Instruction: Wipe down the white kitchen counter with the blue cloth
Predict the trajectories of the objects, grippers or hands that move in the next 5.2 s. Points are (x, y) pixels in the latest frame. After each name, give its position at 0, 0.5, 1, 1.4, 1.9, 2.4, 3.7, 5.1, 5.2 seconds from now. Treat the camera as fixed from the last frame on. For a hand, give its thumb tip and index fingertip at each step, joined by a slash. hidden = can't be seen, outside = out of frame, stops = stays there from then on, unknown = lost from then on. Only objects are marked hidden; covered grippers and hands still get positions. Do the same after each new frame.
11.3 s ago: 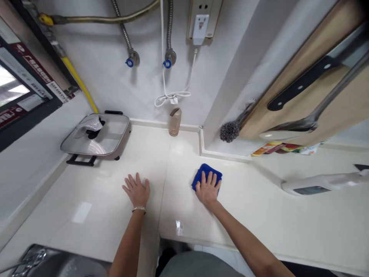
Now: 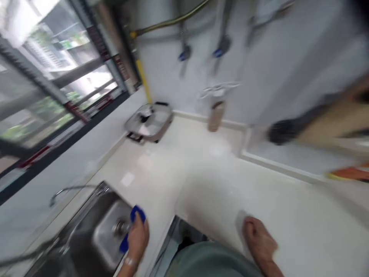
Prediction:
blue cleaning cloth: (133, 227) (184, 205) (236, 182) (275, 195) (264, 193) (262, 195) (274, 201) (250, 194) (248, 194)
right hand: (249, 224)/(246, 221) (268, 229)/(259, 225) (288, 245)/(281, 233) (290, 245)/(282, 234) (290, 245)/(283, 233) (248, 193)/(253, 182) (291, 236)/(288, 227) (301, 226)/(292, 215) (290, 211)/(282, 202)

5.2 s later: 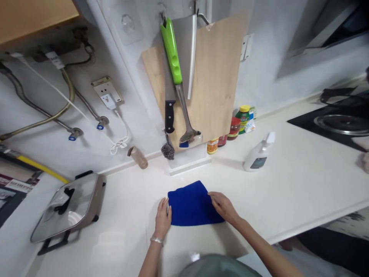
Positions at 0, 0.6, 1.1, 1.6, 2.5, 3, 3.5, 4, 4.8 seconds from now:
blue cleaning cloth: (193, 205) (191, 205) (197, 206) (195, 205) (173, 162) (186, 224) (189, 219) (188, 211) (190, 212)
left hand: (169, 207)/(168, 199) (172, 197)/(170, 197) (182, 194)/(181, 188) (171, 192)/(173, 189) (122, 153)/(120, 151) (156, 246)/(158, 242) (164, 208)/(164, 203) (167, 186)/(169, 184) (178, 192)/(180, 188)
right hand: (213, 198)/(208, 195) (201, 193)/(197, 187) (190, 201)/(187, 191) (203, 199)/(206, 198) (208, 147)/(199, 141) (216, 257)/(211, 249) (211, 219)/(213, 217) (204, 191)/(203, 190) (191, 187)/(193, 185)

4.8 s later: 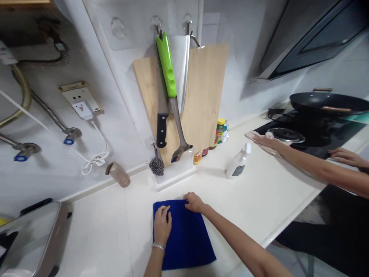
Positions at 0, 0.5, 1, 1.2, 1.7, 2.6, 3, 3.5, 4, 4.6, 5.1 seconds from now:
blue cleaning cloth: (183, 234) (183, 233) (185, 232) (183, 233) (182, 231) (183, 229) (187, 235) (182, 225) (178, 226) (215, 182) (208, 206)
left hand: (169, 213)/(171, 207) (169, 213)/(169, 204) (163, 206)/(163, 199) (160, 205)/(162, 201) (155, 207)/(154, 203) (159, 270)/(163, 263) (160, 262)/(162, 255) (162, 220)/(159, 212) (159, 227)/(159, 218) (145, 238)/(146, 230) (145, 236)/(146, 229)
right hand: (182, 204)/(184, 201) (189, 199)/(193, 199) (197, 199)/(196, 197) (197, 199)/(197, 198) (200, 200)/(198, 197) (221, 255)/(212, 252) (218, 235)/(212, 234) (200, 215)/(203, 214) (194, 218)/(195, 219) (206, 192)/(206, 190) (202, 225)/(197, 217)

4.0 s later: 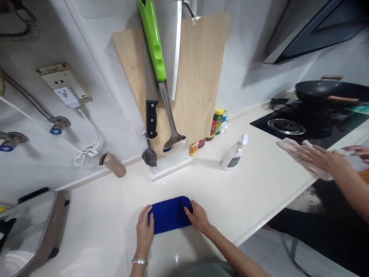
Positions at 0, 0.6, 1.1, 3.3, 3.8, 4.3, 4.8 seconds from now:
blue cleaning cloth: (170, 215) (207, 174) (200, 196) (204, 156) (206, 185) (227, 215) (218, 204)
left hand: (152, 216)/(152, 207) (138, 225)/(139, 217) (138, 223)/(139, 217) unknown
right hand: (185, 207)/(187, 208) (197, 183)/(198, 181) (193, 213)/(189, 206) (198, 157)/(203, 151) (198, 188)/(203, 177) (219, 218)/(221, 204) (217, 200)/(213, 186)

